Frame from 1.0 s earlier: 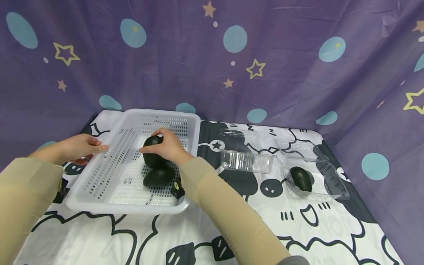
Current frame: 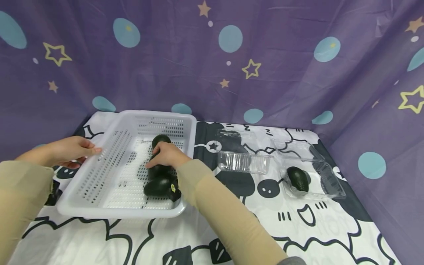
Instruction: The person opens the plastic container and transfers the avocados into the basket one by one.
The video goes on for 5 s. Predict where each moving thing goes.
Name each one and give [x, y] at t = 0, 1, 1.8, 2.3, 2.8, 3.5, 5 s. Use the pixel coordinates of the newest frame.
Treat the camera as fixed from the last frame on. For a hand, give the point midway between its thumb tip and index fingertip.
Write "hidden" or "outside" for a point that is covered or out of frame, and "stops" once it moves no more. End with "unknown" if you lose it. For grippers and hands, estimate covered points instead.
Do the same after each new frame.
dark green avocado: [158, 169] [158, 170] [158, 171] [153, 161] stops
left hand: [98, 156] [96, 143] stops
right hand: [145, 160] [147, 159] [147, 158] [142, 145] [133, 133] [140, 125] [188, 148]

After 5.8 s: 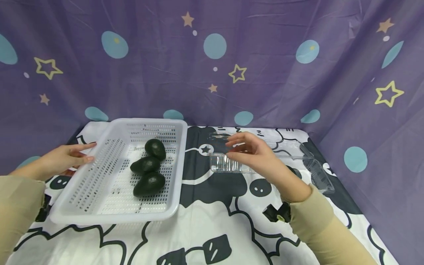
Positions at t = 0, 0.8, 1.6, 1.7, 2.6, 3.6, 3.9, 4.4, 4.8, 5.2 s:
dark green avocado: [287, 176] [287, 176] [287, 176] [287, 176] [287, 176] [290, 167] [292, 160] [286, 149] [274, 144] [264, 139]
right hand: [223, 149] [262, 150] [280, 158] [281, 160] [277, 167] [285, 155] [290, 147] [284, 137] [273, 131] [262, 128]

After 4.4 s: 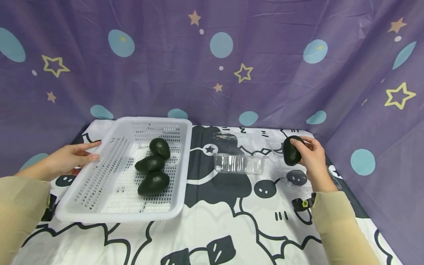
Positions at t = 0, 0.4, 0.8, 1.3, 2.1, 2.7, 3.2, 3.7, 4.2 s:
dark green avocado: [292, 150] [281, 145] [270, 140] [255, 136] [228, 130] [215, 127] [196, 122] [172, 127] [156, 137]
right hand: [290, 138] [279, 132] [268, 128] [255, 124] [226, 117] [211, 113] [192, 108] [168, 112] [154, 121]

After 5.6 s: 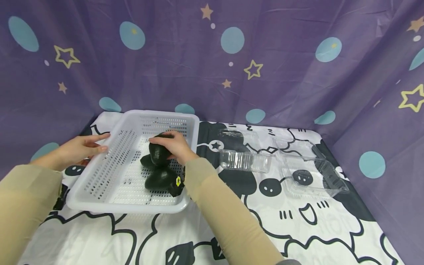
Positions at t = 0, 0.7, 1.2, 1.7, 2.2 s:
dark green avocado: [160, 149] [157, 151] [158, 160] [160, 163] [163, 169]
right hand: [151, 138] [145, 143] [143, 156] [144, 159] [146, 166]

